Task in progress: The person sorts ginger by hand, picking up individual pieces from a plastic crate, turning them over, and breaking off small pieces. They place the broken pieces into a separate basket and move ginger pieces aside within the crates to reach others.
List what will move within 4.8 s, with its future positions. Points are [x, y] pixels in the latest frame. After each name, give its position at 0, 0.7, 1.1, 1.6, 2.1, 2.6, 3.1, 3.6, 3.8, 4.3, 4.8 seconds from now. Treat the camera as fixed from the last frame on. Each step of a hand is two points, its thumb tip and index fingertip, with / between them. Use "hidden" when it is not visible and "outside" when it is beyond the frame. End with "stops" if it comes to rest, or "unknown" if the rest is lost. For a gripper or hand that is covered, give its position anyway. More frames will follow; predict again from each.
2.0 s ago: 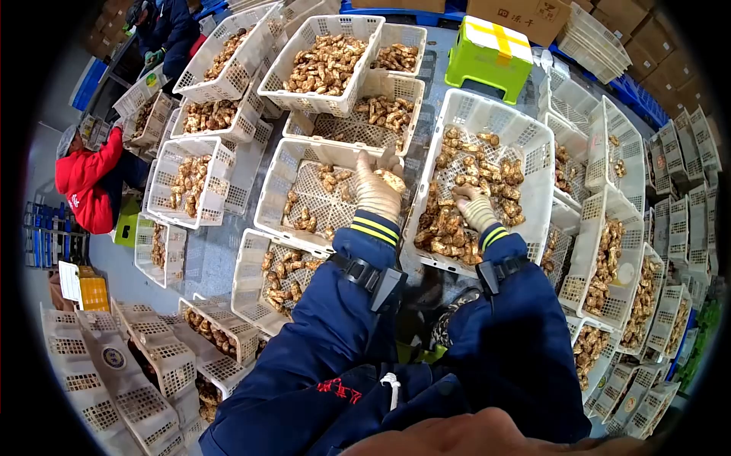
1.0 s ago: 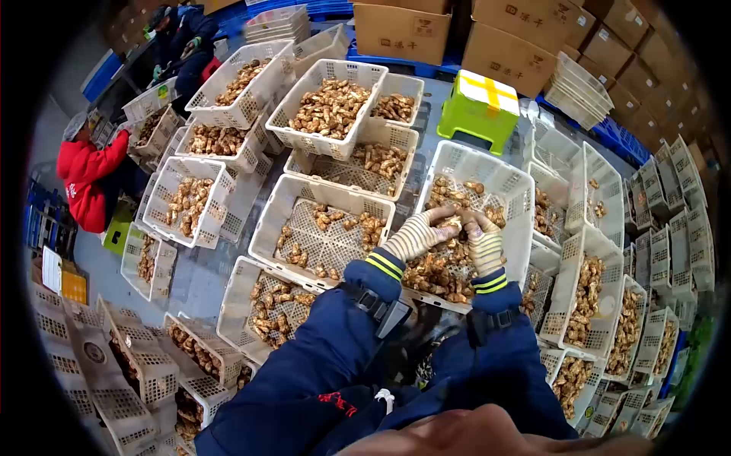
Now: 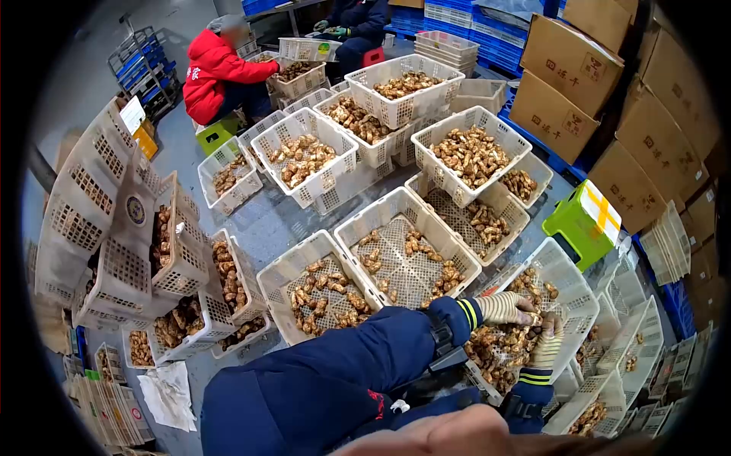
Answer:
handful of ginger pieces: [530, 317] [533, 291] [537, 301] [531, 313] [530, 310] [528, 284] [518, 268] [521, 282] [526, 283] [513, 265] [497, 251]
small ginger piece: hidden hidden hidden [566, 337] [576, 375] hidden hidden hidden hidden hidden hidden
left hand: [529, 324]/[533, 313] [536, 278]/[541, 284] [540, 288]/[544, 295] [543, 309]/[537, 310] [540, 315]/[535, 307] [538, 291]/[531, 293] [530, 275]/[524, 277] [529, 291]/[521, 286] [530, 294]/[529, 289] [523, 274]/[519, 277] [508, 252]/[506, 259]
right hand: [550, 315]/[543, 315] [545, 328]/[533, 323] [556, 324]/[555, 311] [572, 344]/[566, 337] [594, 361]/[587, 362] [534, 332]/[535, 331] [510, 324]/[511, 314] [536, 303]/[537, 294] [537, 299]/[539, 288] [497, 335]/[501, 331] [502, 326]/[510, 318]

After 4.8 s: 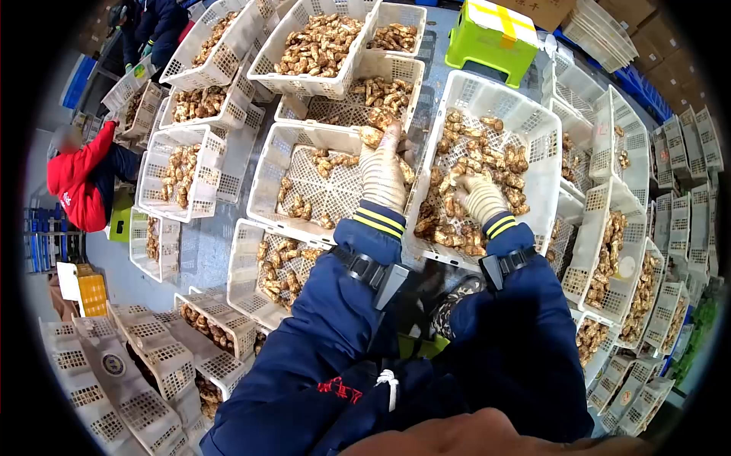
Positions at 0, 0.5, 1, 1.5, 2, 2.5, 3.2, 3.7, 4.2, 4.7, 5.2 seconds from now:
handful of ginger pieces: [380, 132] [383, 132] [379, 131] [376, 132] [353, 135] [357, 133] [366, 131] stops
long brown ginger piece: hidden hidden hidden hidden hidden hidden [452, 204] [466, 176] hidden hidden hidden
left hand: [394, 124]/[399, 132] [399, 125]/[401, 132] [395, 125]/[395, 127] [393, 125]/[394, 131] [365, 124]/[372, 130] [367, 122]/[376, 130] [377, 123]/[381, 133] [378, 122]/[384, 132] stops
right hand: [457, 196]/[461, 182] [440, 226]/[446, 202] [470, 178]/[473, 174] [463, 174]/[460, 181] [420, 95]/[418, 85] [467, 211]/[470, 198] [461, 206]/[457, 198] [485, 170]/[460, 164] [436, 237]/[433, 224] [459, 209]/[457, 193] [442, 225]/[441, 211]

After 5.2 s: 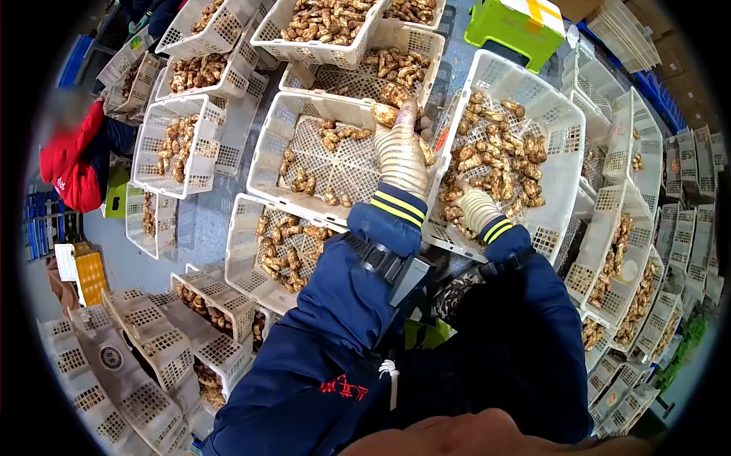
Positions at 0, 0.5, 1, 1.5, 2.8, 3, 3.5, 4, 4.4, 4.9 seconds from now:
handful of ginger pieces: [392, 108] [391, 110] [400, 108] [401, 108] [476, 142] [511, 161] [521, 179] [512, 189] [517, 188] [510, 177]
left hand: [408, 101]/[413, 111] [408, 100]/[409, 106] [416, 102]/[418, 108] [417, 105]/[416, 108] [496, 142]/[498, 136] [520, 152]/[528, 153] [515, 138]/[535, 156] [521, 159]/[524, 156] [522, 163]/[522, 158] [505, 143]/[517, 150]
right hand: [455, 211]/[454, 195] [492, 174]/[479, 164] [511, 170]/[493, 153] [485, 178]/[480, 172] [526, 170]/[511, 158] [550, 192]/[539, 168] [541, 189]/[559, 168] [525, 195]/[538, 167] [547, 189]/[549, 165] [535, 191]/[533, 169]

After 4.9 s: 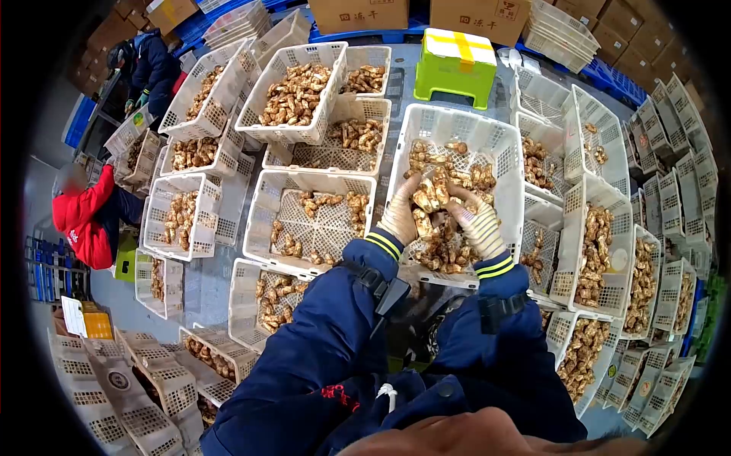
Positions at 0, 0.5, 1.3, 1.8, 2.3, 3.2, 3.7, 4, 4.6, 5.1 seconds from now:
handful of ginger pieces: [428, 199] [419, 190] [408, 186] [415, 188] [412, 186] [418, 189] [426, 202] [417, 190] [370, 171] [378, 174]
left hand: [414, 173]/[432, 177] [397, 160]/[428, 168] [381, 160]/[414, 162] [388, 165]/[420, 168] [383, 163]/[414, 160] [384, 159]/[423, 157] [406, 168]/[437, 175] [386, 158]/[425, 161] [332, 156]/[380, 147] [344, 158]/[388, 153]
right hand: [450, 204]/[451, 188] [480, 188]/[462, 185] [462, 196]/[459, 184] [445, 204]/[459, 176] [432, 210]/[434, 194] [447, 199]/[466, 174] [452, 192]/[454, 184] [481, 178]/[476, 173] [442, 229]/[454, 229] [438, 195]/[449, 189]

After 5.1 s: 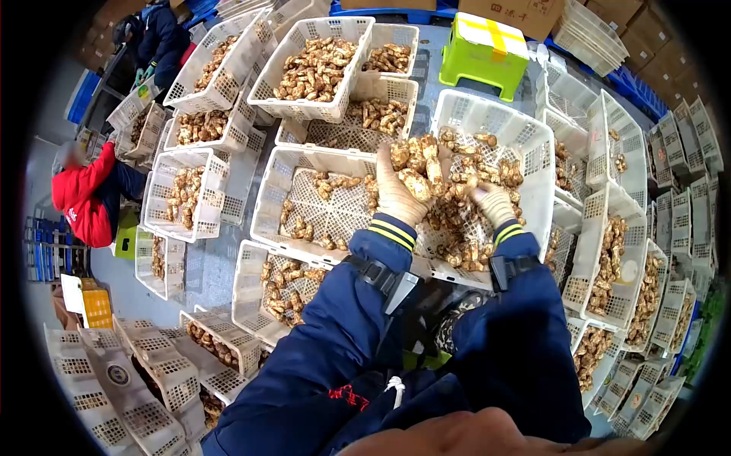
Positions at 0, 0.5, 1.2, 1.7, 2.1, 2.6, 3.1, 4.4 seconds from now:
white plastic crate of ginger: [487, 186] [487, 186] [487, 186] [481, 189] [515, 174] [518, 173] [496, 184] [478, 199]
handful of ginger pieces: [417, 165] [446, 169] [413, 157] [370, 146] [361, 139] [362, 140] [366, 138] [396, 148]
left hand: [380, 144]/[429, 143] [404, 144]/[444, 139] [365, 138]/[412, 128] [326, 139]/[358, 119] [311, 140]/[345, 115] [312, 137]/[342, 119] [318, 140]/[342, 118] [354, 130]/[392, 119]
right hand: [469, 189]/[479, 184] [477, 164]/[479, 149] [492, 200]/[494, 191] [437, 287]/[441, 265] [498, 221]/[490, 208] [498, 217]/[490, 203] [471, 268]/[465, 255] [441, 287]/[438, 268]

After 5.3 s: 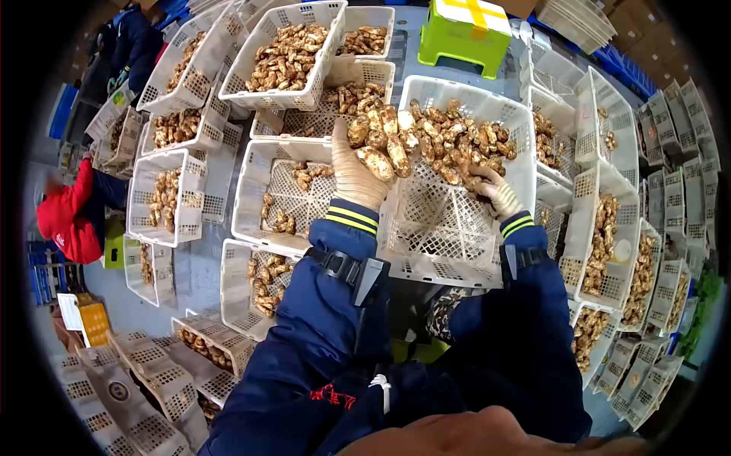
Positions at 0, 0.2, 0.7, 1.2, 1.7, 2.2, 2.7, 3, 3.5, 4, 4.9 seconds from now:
handful of ginger pieces: [382, 140] [379, 141] [389, 142] [444, 206] [449, 249] [437, 247] stops
stubby ginger piece: [475, 186] [479, 177] [482, 195] [545, 204] hidden hidden hidden hidden hidden hidden hidden
left hand: [337, 117]/[378, 107] [333, 118]/[371, 106] [347, 117]/[386, 110] [445, 166]/[456, 180] [454, 266]/[452, 239] [383, 151]/[374, 132] [376, 134]/[373, 129] [388, 131]/[380, 126] [440, 165]/[428, 148] [424, 146]/[416, 134] [419, 143]/[420, 135]
right hand: [475, 188]/[471, 169] [493, 192]/[484, 154] [494, 207]/[476, 159] [543, 213]/[551, 197] [496, 201]/[495, 193] [488, 209]/[490, 207] [458, 195]/[464, 178] [439, 185]/[448, 171] [443, 182]/[456, 164] [466, 164]/[455, 161] [469, 163]/[448, 160]

